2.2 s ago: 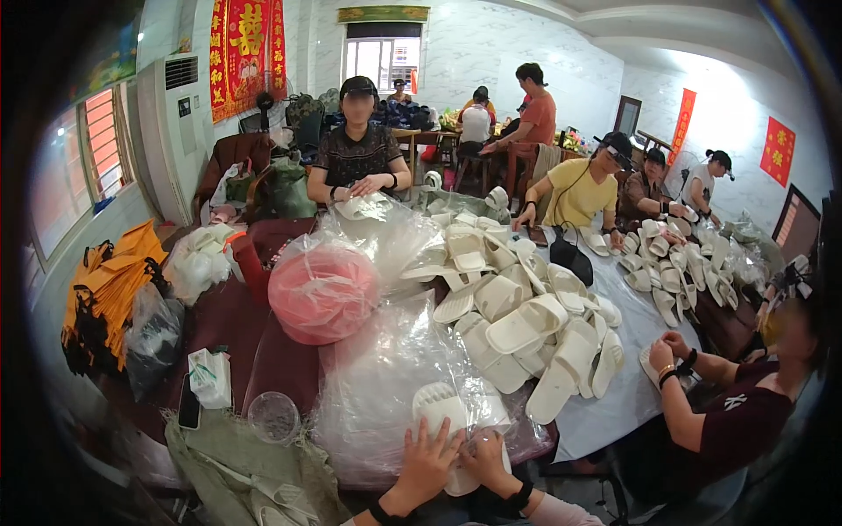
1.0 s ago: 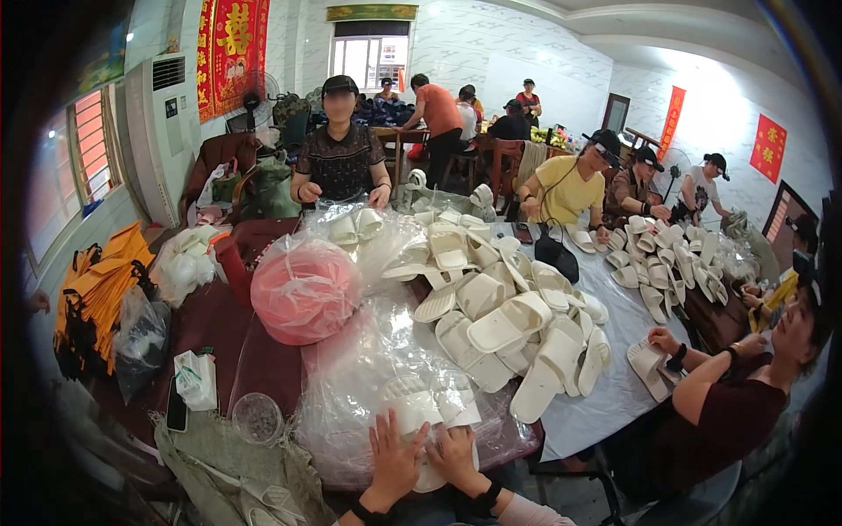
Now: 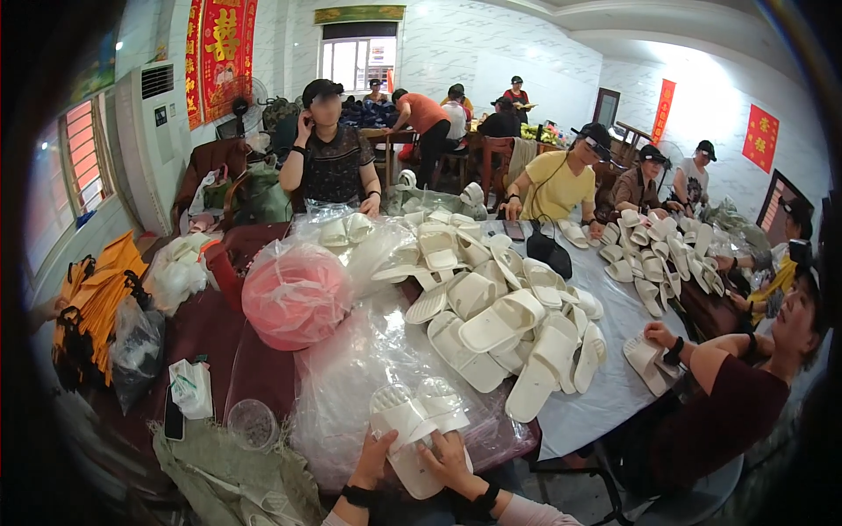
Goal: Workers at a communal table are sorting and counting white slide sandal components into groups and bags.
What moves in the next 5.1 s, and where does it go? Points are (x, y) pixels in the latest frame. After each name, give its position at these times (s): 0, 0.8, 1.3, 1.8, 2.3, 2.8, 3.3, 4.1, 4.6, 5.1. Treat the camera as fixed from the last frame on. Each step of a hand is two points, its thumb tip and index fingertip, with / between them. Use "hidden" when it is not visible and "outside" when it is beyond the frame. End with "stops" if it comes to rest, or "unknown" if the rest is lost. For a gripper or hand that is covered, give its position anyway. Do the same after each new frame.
pair of white slide sandals: (421, 427) (434, 443) (430, 445) (427, 428) (430, 443) (428, 451) (440, 460) (430, 461) (423, 459) (412, 468)
left hand: (396, 432)/(390, 415) (395, 444)/(394, 411) (397, 443)/(397, 421) (390, 452)/(392, 445) (377, 437)/(370, 420) (387, 435)/(389, 426) (358, 424)/(374, 418) (367, 418)/(383, 444) (367, 438)/(338, 418) (356, 417)/(347, 411)
right hand: (420, 448)/(429, 432) (437, 467)/(438, 445) (431, 461)/(436, 441) (426, 465)/(434, 453) (427, 469)/(430, 452) (431, 467)/(431, 457) (456, 474)/(446, 458) (443, 482)/(434, 465) (438, 474)/(427, 458) (429, 487)/(417, 471)

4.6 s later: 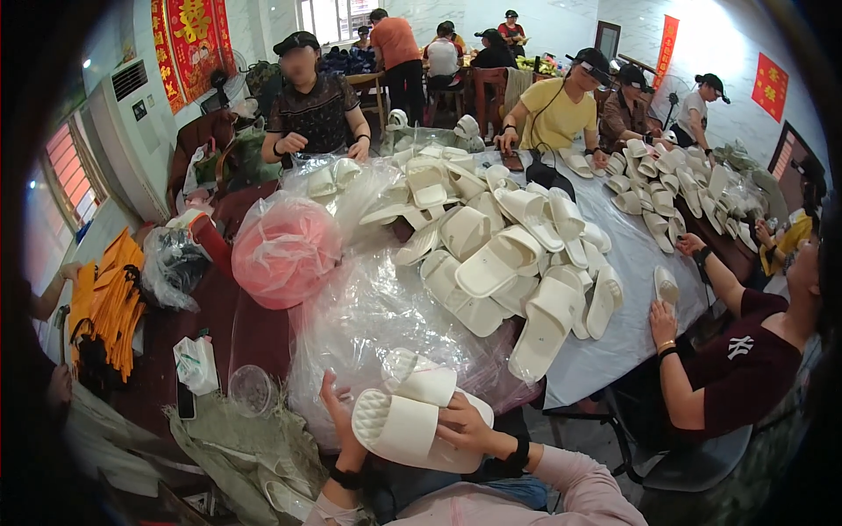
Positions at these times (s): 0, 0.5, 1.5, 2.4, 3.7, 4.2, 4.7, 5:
pair of white slide sandals: (418, 413) (406, 423) (407, 428) (419, 409) (436, 360) (451, 365) (431, 364) (435, 360)
clear plastic bag: (388, 342) (378, 336) (382, 333) (376, 334) (405, 335) (405, 334) (406, 342) (410, 342)
left hand: (363, 393)/(332, 374) (350, 372)/(340, 366) (362, 373)/(348, 352) (355, 380)/(338, 352) (405, 408)/(406, 386) (418, 430)/(426, 405) (401, 390)/(382, 364) (417, 398)/(411, 381)
right hand: (435, 428)/(422, 411) (425, 442)/(411, 427) (432, 445)/(417, 432) (438, 424)/(426, 409) (426, 401)/(432, 382) (439, 404)/(444, 383) (422, 406)/(431, 394) (420, 397)/(422, 378)

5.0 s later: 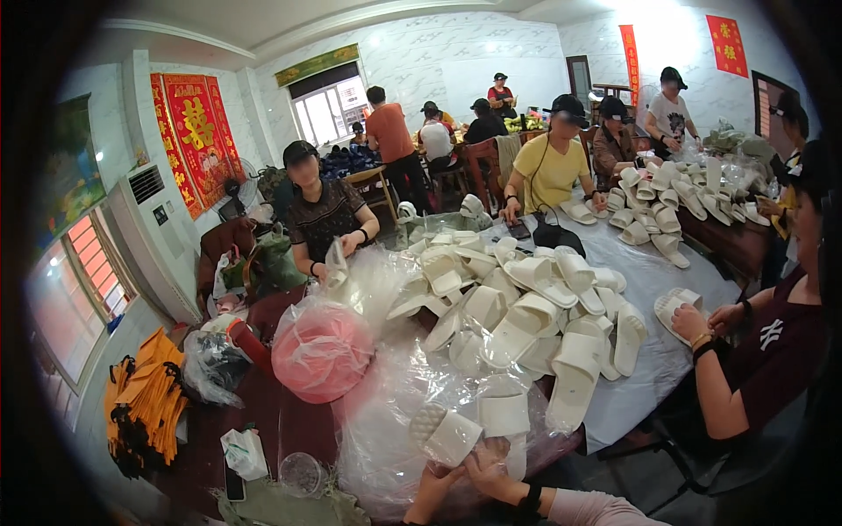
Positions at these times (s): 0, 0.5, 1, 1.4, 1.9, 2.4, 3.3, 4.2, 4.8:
pair of white slide sandals: (474, 430) (450, 428) (454, 432) (447, 427) (457, 420) (450, 412) (456, 402) (433, 411) (431, 412)
left hand: (461, 467)/(453, 452) (442, 457)/(442, 458) (429, 461)/(434, 461) (426, 460)/(430, 456) (432, 456)/(436, 460) (439, 451)/(434, 440) (463, 450)/(443, 428) (437, 467)/(430, 450) (443, 466)/(440, 460)
right hand: (463, 465)/(463, 448) (444, 455)/(447, 433) (462, 479)/(456, 448) (448, 486)/(442, 451) (462, 473)/(457, 446) (498, 468)/(491, 446) (518, 454)/(525, 440) (475, 469)/(463, 455) (464, 470)/(452, 454)

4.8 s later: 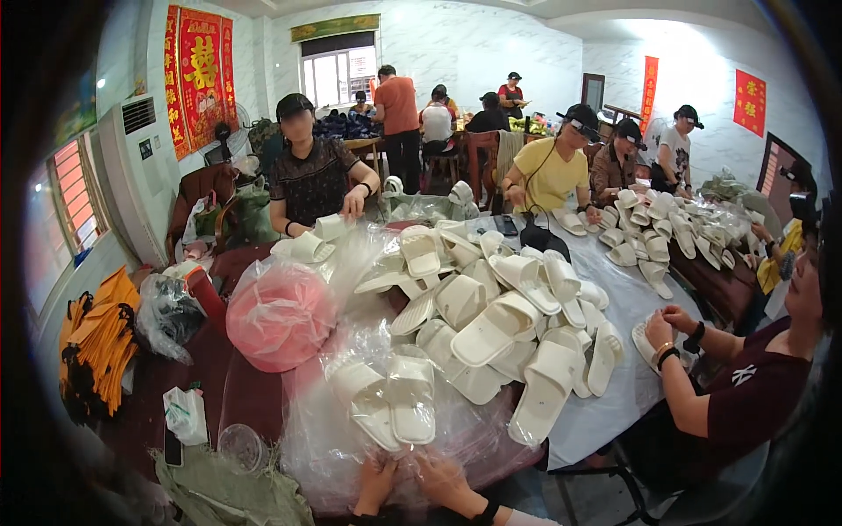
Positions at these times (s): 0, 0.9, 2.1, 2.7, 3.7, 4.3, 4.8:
pair of white slide sandals: (388, 400) (397, 388) (378, 397) (377, 397) (379, 394) (394, 401) (210, 461)
clear plastic bag: (391, 408) (396, 397) (381, 407) (379, 407) (380, 403) (396, 407) (217, 464)
left hand: (394, 460)/(391, 452) (392, 459)/(394, 454) (386, 469)/(383, 455) (385, 469)/(388, 453) (390, 456)/(395, 451) (430, 469)/(416, 453) (305, 517)/(293, 510)
right hand: (416, 468)/(406, 449) (399, 458)/(394, 442) (430, 469)/(430, 463) (395, 472)/(401, 441) (416, 451)/(417, 431) (423, 469)/(421, 447) (410, 456)/(410, 431)

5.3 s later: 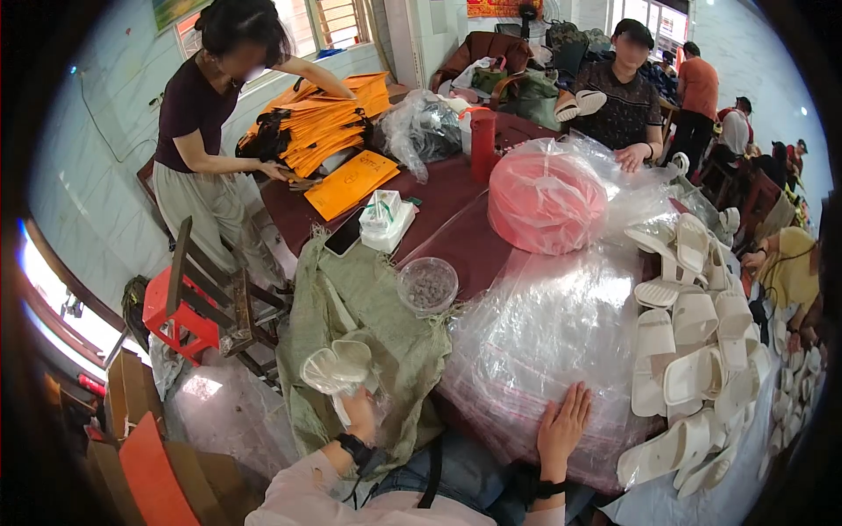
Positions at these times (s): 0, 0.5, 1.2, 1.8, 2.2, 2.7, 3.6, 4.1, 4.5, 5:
pair of white slide sandals: (338, 368) (365, 365) hidden hidden hidden hidden hidden hidden hidden hidden
clear plastic bag: (342, 376) (369, 376) hidden hidden hidden hidden hidden hidden hidden hidden
left hand: (360, 386)/(357, 383) (358, 354)/(360, 351) (369, 346)/(371, 346) outside/(684, 496) unknown

